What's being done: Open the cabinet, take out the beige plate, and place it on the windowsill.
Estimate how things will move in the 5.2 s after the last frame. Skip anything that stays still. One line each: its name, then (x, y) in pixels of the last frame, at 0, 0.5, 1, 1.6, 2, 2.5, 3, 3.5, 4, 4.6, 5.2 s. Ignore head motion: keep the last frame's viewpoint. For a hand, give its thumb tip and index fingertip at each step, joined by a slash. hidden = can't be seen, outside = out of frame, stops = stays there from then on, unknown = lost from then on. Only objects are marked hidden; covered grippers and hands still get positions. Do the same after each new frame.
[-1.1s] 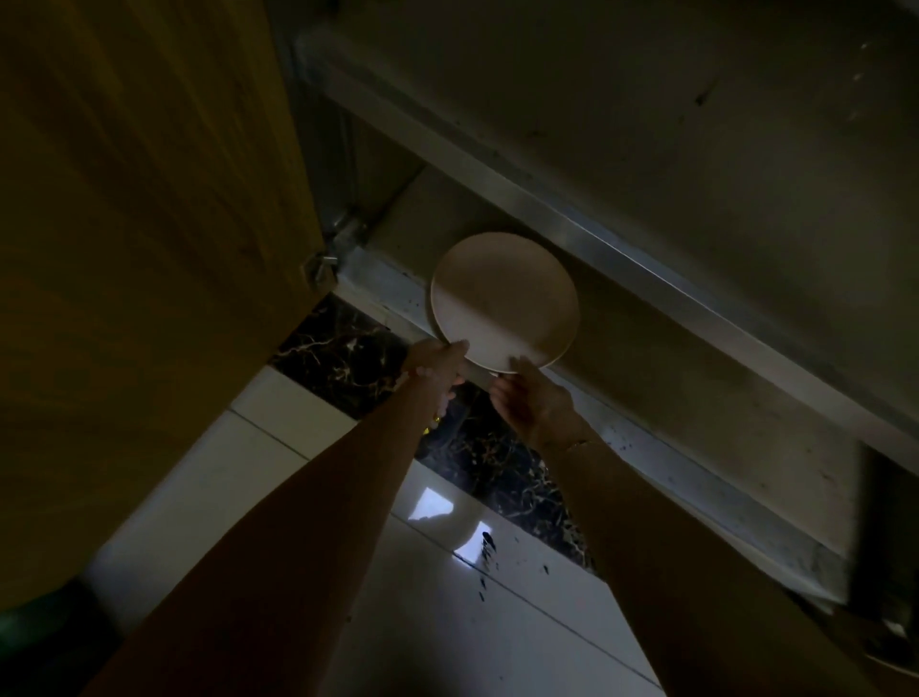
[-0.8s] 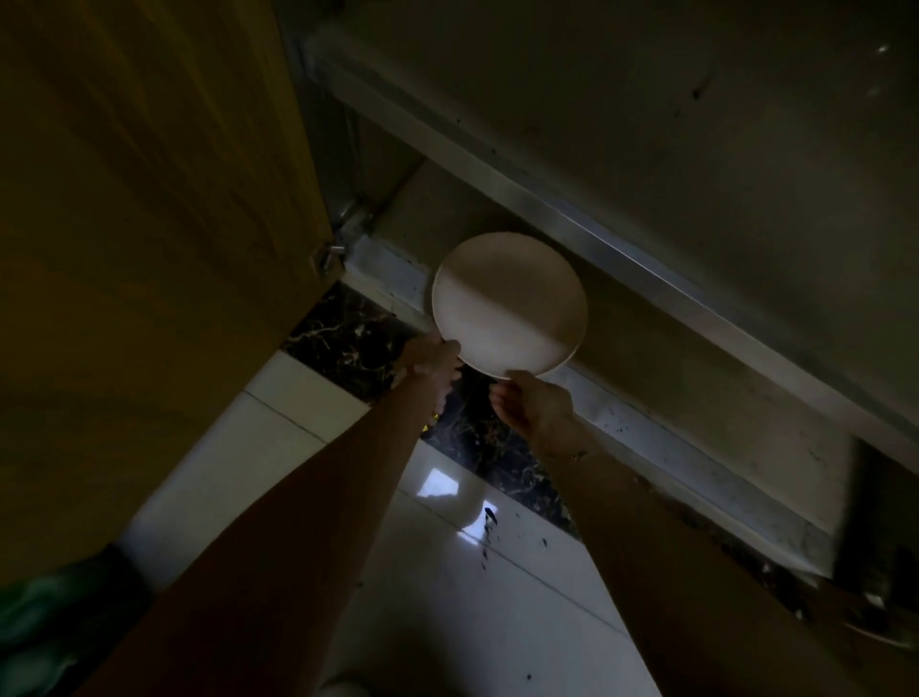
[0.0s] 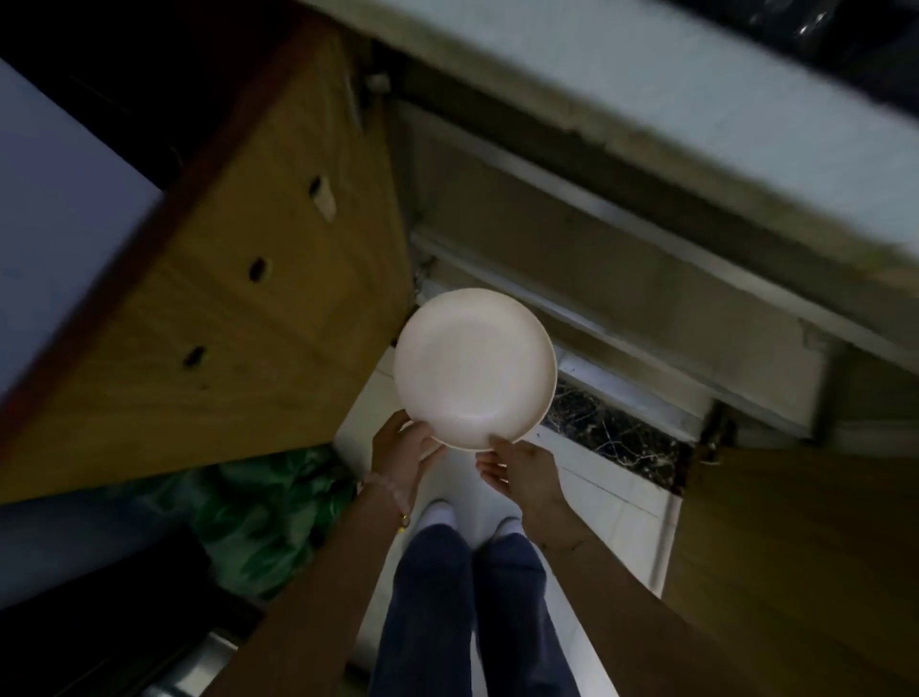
beige plate: (475, 368) (582, 412) outside hidden hidden hidden hidden hidden hidden hidden hidden
left hand: (437, 428)/(437, 403) (482, 525)/(501, 461) outside/(810, 574) unknown
right hand: (489, 442)/(483, 455) (588, 563)/(575, 563) outside unknown

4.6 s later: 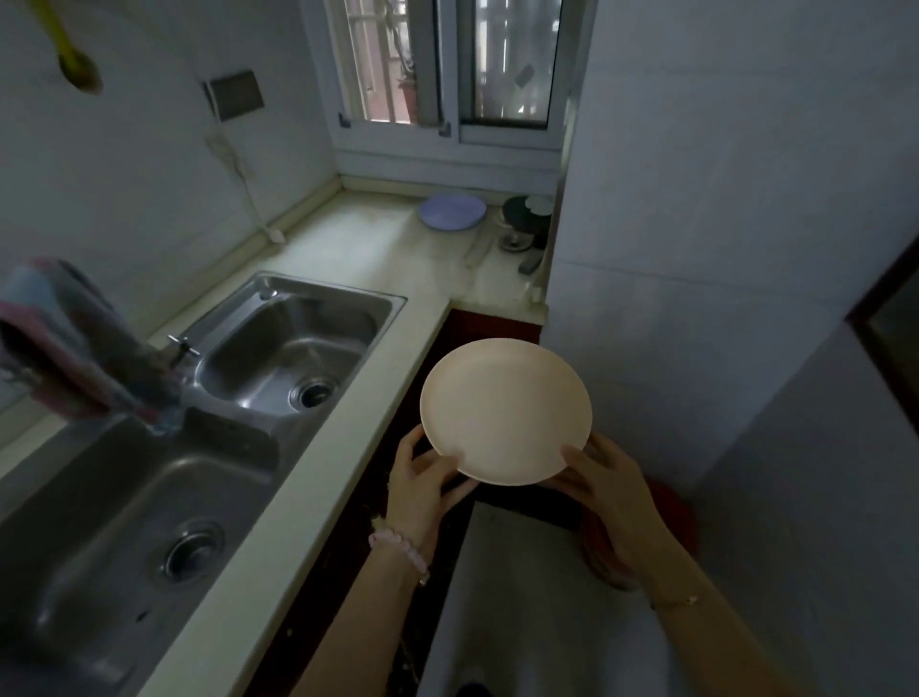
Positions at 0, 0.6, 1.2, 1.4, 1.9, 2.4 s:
beige plate: (505, 411) (440, 285) (422, 225) (410, 217) (380, 205) (385, 205)
left hand: (466, 450)/(440, 420) (412, 307)/(398, 297) (401, 245)/(389, 241) (388, 232)/(379, 235) (364, 222)/(358, 222) (368, 218)/(363, 222)
right hand: (559, 444)/(566, 422) (484, 298)/(479, 293) (454, 232)/(451, 227) (438, 224)/(436, 221) (402, 225)/(399, 228) (404, 217)/(405, 223)

